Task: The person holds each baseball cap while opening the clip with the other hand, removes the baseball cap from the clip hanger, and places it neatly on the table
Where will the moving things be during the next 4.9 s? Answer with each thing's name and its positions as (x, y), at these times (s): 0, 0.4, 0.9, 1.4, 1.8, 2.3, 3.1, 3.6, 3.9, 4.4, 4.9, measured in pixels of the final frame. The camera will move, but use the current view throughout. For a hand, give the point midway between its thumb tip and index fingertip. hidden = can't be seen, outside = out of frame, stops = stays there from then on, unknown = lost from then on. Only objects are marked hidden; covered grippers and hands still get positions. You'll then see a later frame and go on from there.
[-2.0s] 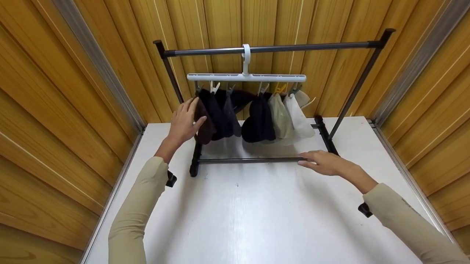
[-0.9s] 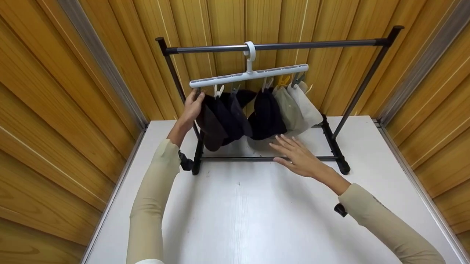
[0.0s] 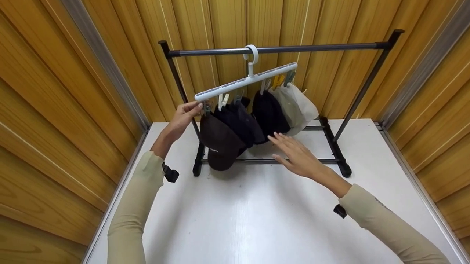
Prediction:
brown COLORADO baseball cap: (220, 142) (226, 146) (228, 145) (227, 145) (219, 144) (220, 162) (229, 175) (248, 179) (264, 178) (287, 174) (300, 175)
navy baseball cap with white R: (234, 125) (241, 123) (244, 116) (247, 114) (242, 116) (235, 120) (225, 117) (221, 115) stops
dark gray baseball cap: (250, 123) (256, 121) (262, 119) (263, 122) (260, 124) (255, 125) (244, 116) (239, 111) stops
left hand: (208, 105) (216, 106) (221, 106) (217, 103) (211, 104) (208, 103) (206, 99) (203, 119) (196, 124) unknown
right hand: (275, 149) (262, 138) (237, 129) (224, 123) (217, 124) (213, 136) (225, 149) (246, 155) (263, 153) (291, 150) (312, 152)

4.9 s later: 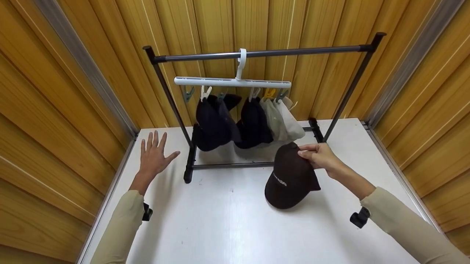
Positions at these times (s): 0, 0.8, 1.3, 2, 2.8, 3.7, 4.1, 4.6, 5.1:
brown COLORADO baseball cap: (292, 177) (307, 183) (307, 183) (306, 183) (318, 185) (333, 191) (332, 191) (345, 182) (345, 182)
right hand: (302, 154) (334, 168) (337, 170) (336, 171) (350, 173) (364, 177) (365, 172) (341, 165) (320, 144)

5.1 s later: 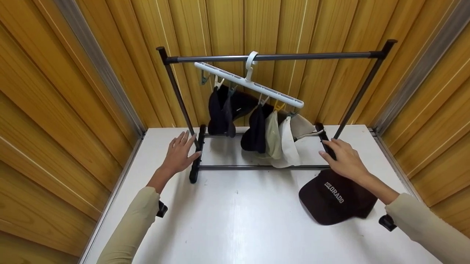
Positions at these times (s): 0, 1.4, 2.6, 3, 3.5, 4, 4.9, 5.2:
navy baseball cap with white R: (217, 113) (217, 113) (226, 120) (228, 130) (237, 139) (239, 140) stops
dark gray baseball cap: (231, 111) (231, 111) (239, 118) (243, 120) (252, 120) hidden hidden hidden
right hand: (326, 149) (276, 142) (258, 152) (256, 152) (253, 140) (245, 123) (238, 121) (238, 121)

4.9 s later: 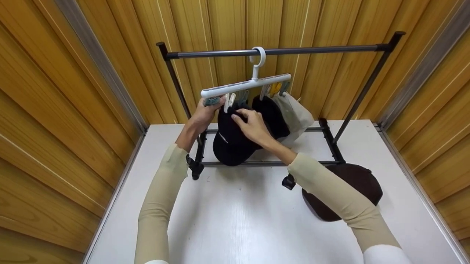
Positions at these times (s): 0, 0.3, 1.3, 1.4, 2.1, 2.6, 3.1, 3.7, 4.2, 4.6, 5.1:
navy baseball cap with white R: (233, 138) (233, 138) (234, 140) (235, 140) (241, 153) (244, 162) (253, 171) (269, 172) (277, 172) (283, 176) (291, 177)
left hand: (229, 97) (229, 97) (227, 97) (227, 98) (229, 94) (227, 97) (210, 105) (199, 128) (196, 137) (194, 138) (195, 141)
right hand: (236, 116) (236, 117) (237, 120) (237, 120) (240, 133) (244, 139) (252, 144) (269, 145) (278, 147) (284, 149) (293, 152)

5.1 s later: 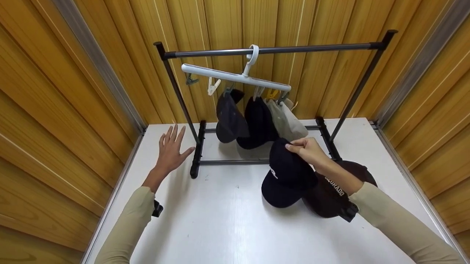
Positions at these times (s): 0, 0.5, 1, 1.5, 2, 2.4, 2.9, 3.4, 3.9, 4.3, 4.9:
navy baseball cap with white R: (288, 174) (294, 176) (300, 179) (305, 182) (308, 184) (311, 185) (312, 185) (316, 187) stops
right hand: (289, 149) (298, 152) (308, 157) (319, 162) (327, 169) (332, 170) (336, 173) (342, 177) (346, 177) (346, 176) (341, 161)

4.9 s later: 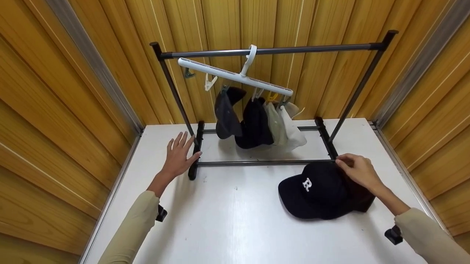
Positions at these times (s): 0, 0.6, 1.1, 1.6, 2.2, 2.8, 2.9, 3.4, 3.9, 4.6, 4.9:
dark gray baseball cap: (228, 114) (228, 114) (228, 114) (228, 114) (228, 114) (228, 114) (228, 114) (230, 120) (235, 123) (232, 128) (233, 129)
left hand: (201, 146) (211, 138) (218, 122) (223, 112) (225, 95) (226, 86) (226, 86) (228, 88) (230, 87) stops
right hand: (340, 162) (320, 161) (314, 158) (304, 159) (285, 156) (274, 154) (273, 154) (267, 148) (260, 143) (247, 116) (242, 111)

